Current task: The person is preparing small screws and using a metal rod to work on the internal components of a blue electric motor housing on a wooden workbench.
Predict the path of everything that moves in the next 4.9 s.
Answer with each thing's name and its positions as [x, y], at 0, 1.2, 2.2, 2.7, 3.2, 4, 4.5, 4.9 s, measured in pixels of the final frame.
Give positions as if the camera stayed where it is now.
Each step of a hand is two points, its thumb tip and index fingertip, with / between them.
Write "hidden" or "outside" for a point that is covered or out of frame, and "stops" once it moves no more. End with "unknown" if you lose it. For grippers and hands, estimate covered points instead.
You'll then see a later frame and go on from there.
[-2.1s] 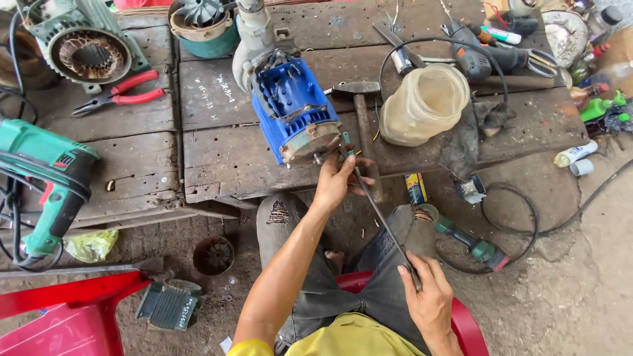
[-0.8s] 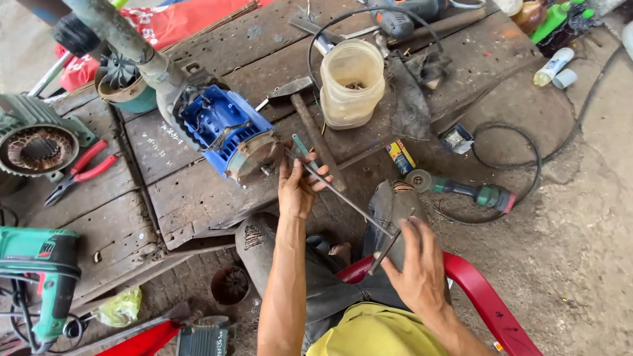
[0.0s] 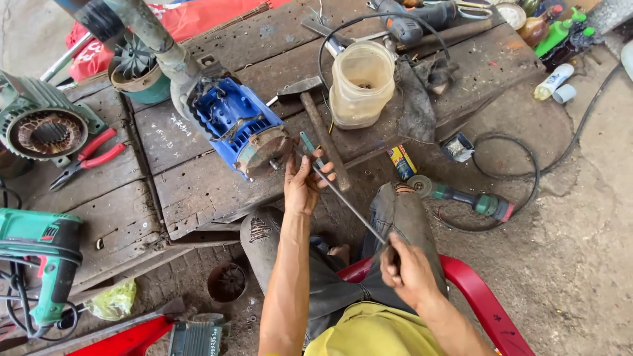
right hand: [388, 244]/[383, 259] [397, 238]/[396, 259] [390, 256]/[394, 250] [397, 239]/[392, 258] [390, 256]/[408, 240] [386, 243]/[388, 255] [398, 240]/[399, 268] [392, 239]/[378, 256]

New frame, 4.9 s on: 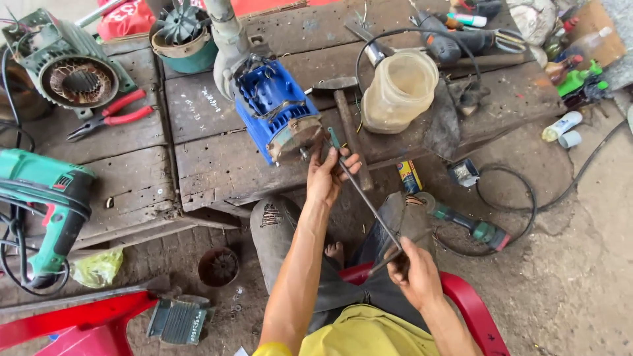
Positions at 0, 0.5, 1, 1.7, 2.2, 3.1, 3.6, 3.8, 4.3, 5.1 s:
metal T-handle socket wrench: [366, 200] [329, 213] [324, 216] [323, 219] [321, 215] [355, 201] [352, 207] [351, 201] [356, 208] [347, 208]
left hand: [336, 151]/[332, 140] [296, 177]/[287, 164] [292, 175]/[285, 162] [292, 172]/[283, 158] [294, 172]/[285, 160] [317, 170]/[301, 161] stops
right hand: [405, 242]/[388, 256] [377, 271]/[377, 264] [361, 279]/[366, 260] [375, 257]/[359, 274] [368, 260]/[346, 272] [407, 247]/[414, 236] [383, 255]/[391, 234] [387, 251]/[386, 242] [425, 241]/[416, 249] [381, 259]/[388, 233]

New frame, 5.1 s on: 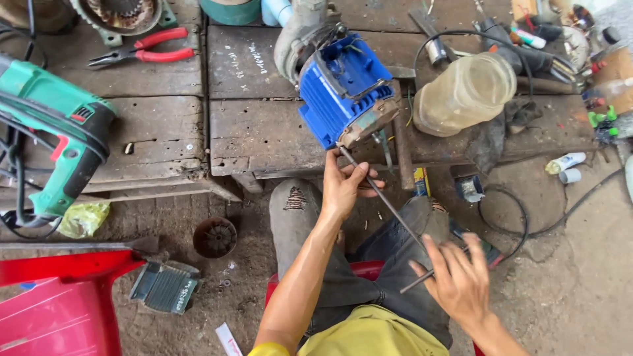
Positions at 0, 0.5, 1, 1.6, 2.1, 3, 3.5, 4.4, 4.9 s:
metal T-handle socket wrench: [390, 207] [395, 206] [395, 206] [391, 206] [390, 208] [379, 201] [379, 206] [376, 210] [379, 212]
left hand: [365, 164]/[350, 152] [366, 164]/[353, 155] [367, 168]/[351, 152] [366, 167]/[349, 154] [364, 168]/[346, 151] stops
right hand: [415, 265]/[428, 240] [450, 249]/[431, 263] [434, 250]/[426, 236] [434, 251]/[421, 232] [450, 275]/[460, 252] [423, 265]/[432, 225] [423, 253]/[399, 242] [396, 264]/[399, 232] [423, 294]/[419, 277]

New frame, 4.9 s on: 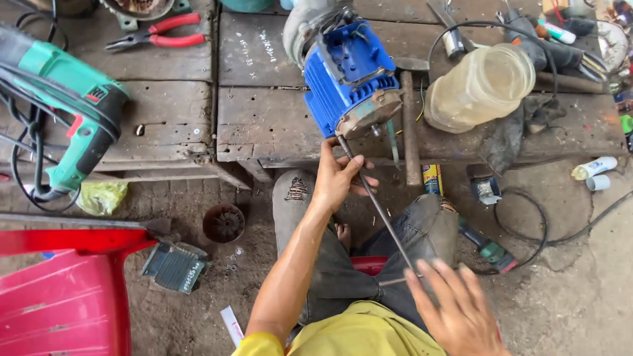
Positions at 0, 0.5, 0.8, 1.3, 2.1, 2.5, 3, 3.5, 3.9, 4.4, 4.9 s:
metal T-handle socket wrench: [378, 207] [373, 199] [371, 200] [377, 194] [397, 196] [410, 207] [458, 175] [450, 181] stops
left hand: [359, 159]/[345, 141] [355, 156]/[342, 137] [353, 156]/[339, 138] [358, 151]/[341, 138] [377, 156]/[361, 145] [394, 165]/[384, 155] [422, 125]/[419, 105] [445, 151]/[446, 145] [445, 158]/[444, 152] [453, 156]/[450, 153] [447, 153]/[448, 152]
right hand: [418, 292]/[415, 274] [404, 251]/[395, 231] [407, 286]/[436, 228] [420, 240]/[390, 218] [442, 242]/[430, 235] [445, 259]/[438, 247] [489, 229]/[491, 206] [509, 230]/[487, 220] [524, 256]/[512, 259] [507, 257]/[555, 232] [499, 259]/[520, 245]

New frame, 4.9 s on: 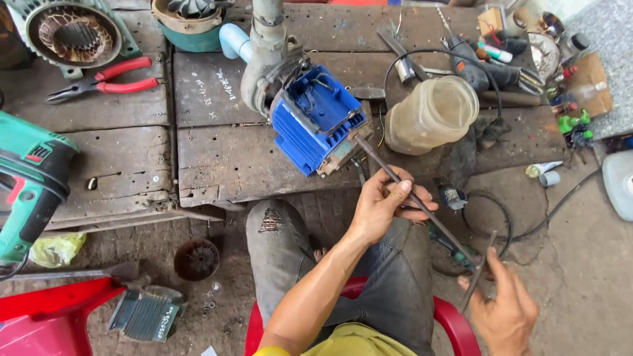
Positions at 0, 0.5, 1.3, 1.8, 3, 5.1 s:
metal T-handle socket wrench: [417, 201] [420, 198] [409, 194] [397, 232] [360, 227] [399, 244]
left hand: [409, 183]/[410, 181] [410, 181]/[411, 178] [390, 164]/[382, 143] [381, 200]/[361, 174] [343, 188]/[320, 166] [335, 181]/[321, 161]
right hand: [470, 275]/[487, 258] [466, 272]/[479, 253] [457, 247]/[460, 263] [443, 281]/[428, 284] [394, 257]/[395, 269] [430, 290]/[433, 298]

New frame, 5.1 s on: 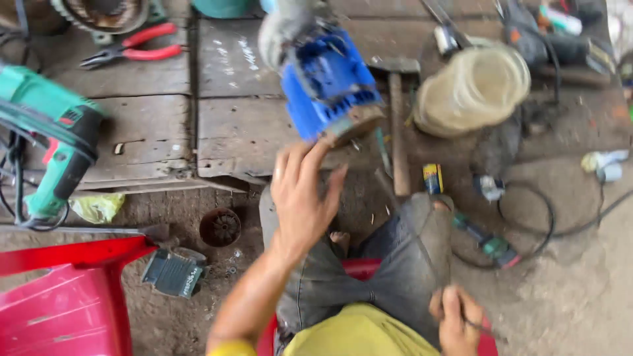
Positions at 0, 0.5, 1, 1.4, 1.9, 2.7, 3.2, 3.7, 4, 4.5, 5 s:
metal T-handle socket wrench: [415, 237] [408, 192] [407, 193] [409, 193] [408, 189] [405, 204] [285, 144] [300, 134] [317, 140] stops
blue electric pump motor: [328, 84] [334, 80] [318, 87] [318, 87] [318, 87] [318, 87] [318, 83] [322, 90] [325, 96] [325, 89] [325, 91]
wooden-handled hammer: [399, 119] [399, 119] [399, 119] [399, 119] [399, 119] [399, 119] [399, 119] [391, 227] [389, 221] [366, 202] [386, 181]
left hand: [347, 165]/[333, 142] [393, 126]/[401, 108] [394, 163]/[384, 140] [379, 156]/[368, 127] [384, 153]/[364, 133] [396, 170]/[393, 159] [345, 136]/[326, 103] [369, 140]/[338, 111] [380, 132]/[353, 110] stops
right hand: [443, 288]/[445, 297] [432, 243]/[424, 255] [436, 241]/[429, 249] [456, 254]/[447, 237] [452, 245]/[434, 216] [418, 284]/[421, 235] [395, 150]/[415, 131] [386, 219]/[381, 213] [400, 204]/[388, 209] [375, 183]/[365, 198] [395, 167]/[384, 184]

